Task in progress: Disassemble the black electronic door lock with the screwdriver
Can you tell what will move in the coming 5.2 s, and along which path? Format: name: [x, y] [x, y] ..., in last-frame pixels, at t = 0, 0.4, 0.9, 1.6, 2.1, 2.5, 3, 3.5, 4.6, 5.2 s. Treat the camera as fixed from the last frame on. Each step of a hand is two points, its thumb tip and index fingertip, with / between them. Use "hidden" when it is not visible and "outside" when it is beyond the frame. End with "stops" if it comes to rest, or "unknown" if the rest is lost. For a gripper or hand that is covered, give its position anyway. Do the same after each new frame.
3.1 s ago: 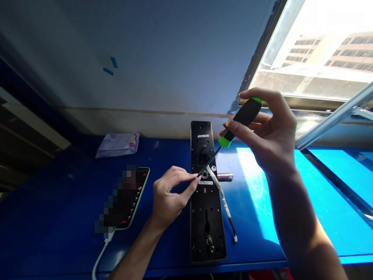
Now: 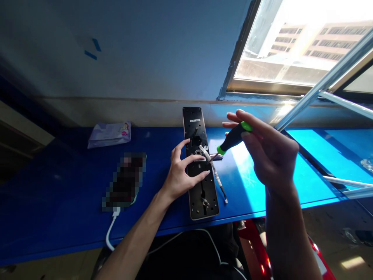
green and black screwdriver: [229, 142] [227, 141] [231, 143] [230, 139] [231, 142] [231, 141] [228, 142] [229, 143] [229, 144] [270, 142]
right hand: [240, 139]/[240, 114] [239, 138]/[237, 112] [234, 140]/[242, 120] [245, 134]/[239, 110] [241, 137]/[245, 114] [240, 138]/[244, 113] [227, 139]/[232, 118] [229, 140]/[232, 118] [225, 153]/[230, 127] [271, 139]/[299, 136]

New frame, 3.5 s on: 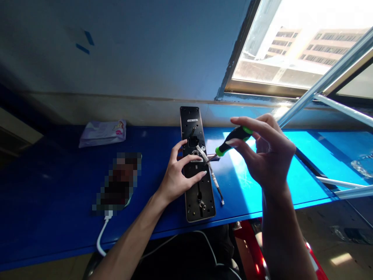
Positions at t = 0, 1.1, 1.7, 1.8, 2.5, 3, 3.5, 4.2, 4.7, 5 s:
green and black screwdriver: [228, 143] [228, 144] [270, 143] [268, 140] [213, 157] stops
left hand: [203, 171]/[201, 160] [203, 171]/[201, 161] [202, 171]/[200, 160] [202, 171]/[200, 160] [200, 162]/[199, 151] [184, 136]/[186, 139] [179, 142]/[173, 156] [182, 143]/[175, 156] stops
right hand: [228, 140]/[232, 118] [223, 154]/[229, 127] [270, 140]/[297, 138] [273, 140]/[287, 147] [205, 157]/[208, 152] [212, 136]/[213, 132] [209, 144]/[210, 141] [206, 146]/[207, 143] stops

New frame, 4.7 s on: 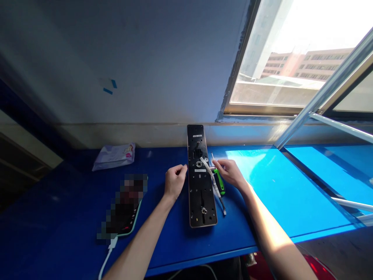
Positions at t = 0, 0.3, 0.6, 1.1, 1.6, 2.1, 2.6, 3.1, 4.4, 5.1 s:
green and black screwdriver: [218, 177] [218, 177] [218, 177] [218, 177] [218, 175] [221, 162] [224, 158] [224, 154] [217, 122] [211, 111]
black electronic door lock: [200, 176] [200, 176] [200, 176] [200, 176] [200, 176] [201, 174] [201, 177] [203, 183] [201, 191] [202, 191]
left hand: [187, 164]/[182, 178] [187, 164]/[182, 178] [188, 164]/[183, 178] [188, 165]/[184, 179] [193, 163]/[187, 159] [196, 166]/[182, 150] [192, 165]/[182, 149] [198, 168]/[184, 151] [194, 167]/[187, 152] [194, 166]/[190, 147]
right hand: [210, 166]/[212, 162] [210, 166]/[211, 162] [209, 166]/[211, 163] [209, 167]/[211, 164] [212, 174]/[215, 171] [216, 163]/[218, 160] [219, 156]/[222, 154] [222, 155]/[227, 148] [208, 121]/[217, 111] [210, 107]/[218, 104]

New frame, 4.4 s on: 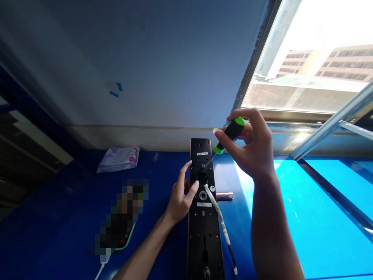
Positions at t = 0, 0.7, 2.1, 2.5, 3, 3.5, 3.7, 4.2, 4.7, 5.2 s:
green and black screwdriver: [226, 138] [222, 130] [203, 133] [197, 140] [187, 145] [197, 147] [192, 148] [197, 148] [200, 147] [200, 148]
left hand: [198, 180]/[191, 161] [198, 179]/[195, 155] [197, 184]/[198, 168] [198, 190]/[196, 163] [199, 190]/[198, 163] [200, 190]/[196, 160] [200, 191]/[200, 165] [201, 190]/[194, 159] [200, 187]/[190, 159] [201, 188]/[190, 159]
right hand: [215, 134]/[227, 123] [218, 120]/[229, 117] [191, 138]/[199, 128] [187, 127]/[202, 141] [182, 140]/[181, 138] [184, 138]/[195, 141] [191, 142]/[184, 132] [192, 140]/[188, 136] [197, 141]/[191, 134] [198, 142]/[192, 134]

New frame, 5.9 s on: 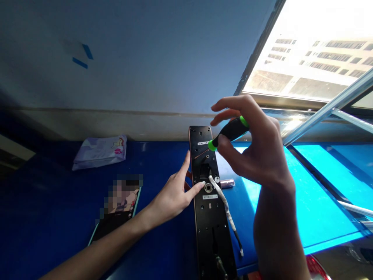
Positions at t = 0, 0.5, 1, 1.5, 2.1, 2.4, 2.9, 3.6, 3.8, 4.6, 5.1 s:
green and black screwdriver: [223, 137] [222, 138] [222, 137] [223, 137] [223, 138] [223, 139] [223, 138] [225, 137] [225, 138] [228, 133] [251, 141]
left hand: [204, 181]/[190, 150] [205, 181]/[190, 150] [205, 181]/[190, 150] [205, 182]/[190, 150] [204, 181]/[190, 149] [204, 181]/[190, 150] [204, 182]/[190, 150] [204, 181]/[189, 147] [204, 181]/[190, 148] [197, 170]/[192, 149] [203, 176]/[204, 178]
right hand: [220, 138]/[209, 115] [219, 140]/[209, 119] [218, 140]/[208, 121] [218, 138]/[210, 118] [210, 134]/[213, 129] [221, 140]/[207, 115] [222, 140]/[207, 118] [218, 134]/[214, 121] [217, 139]/[209, 116] [227, 136]/[222, 113] [243, 140]/[253, 112]

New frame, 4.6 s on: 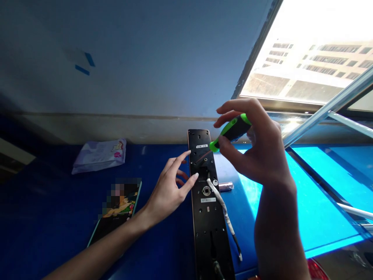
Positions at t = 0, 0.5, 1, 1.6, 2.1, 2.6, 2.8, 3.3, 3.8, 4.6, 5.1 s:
green and black screwdriver: [223, 138] [244, 145] [291, 166] [295, 169] [281, 164] [263, 160] [267, 152] [251, 138] [242, 138] stops
small black screw: hidden [200, 177] hidden hidden hidden [251, 187] [251, 187] hidden hidden hidden hidden
left hand: [196, 173]/[191, 152] [201, 179]/[202, 182] [241, 186]/[245, 192] [239, 184]/[247, 186] [234, 205]/[224, 200] [232, 204]/[222, 202] [232, 207]/[225, 204] [206, 169]/[201, 153] [201, 170]/[203, 160] stops
right hand: [223, 140]/[217, 118] [237, 144]/[245, 118] [283, 166]/[274, 145] [289, 164]/[277, 148] [271, 164]/[262, 147] [253, 161]/[248, 146] [258, 152]/[254, 135] [243, 138]/[243, 129] [237, 142]/[228, 129] [234, 128]/[228, 125] [236, 127]/[234, 129]

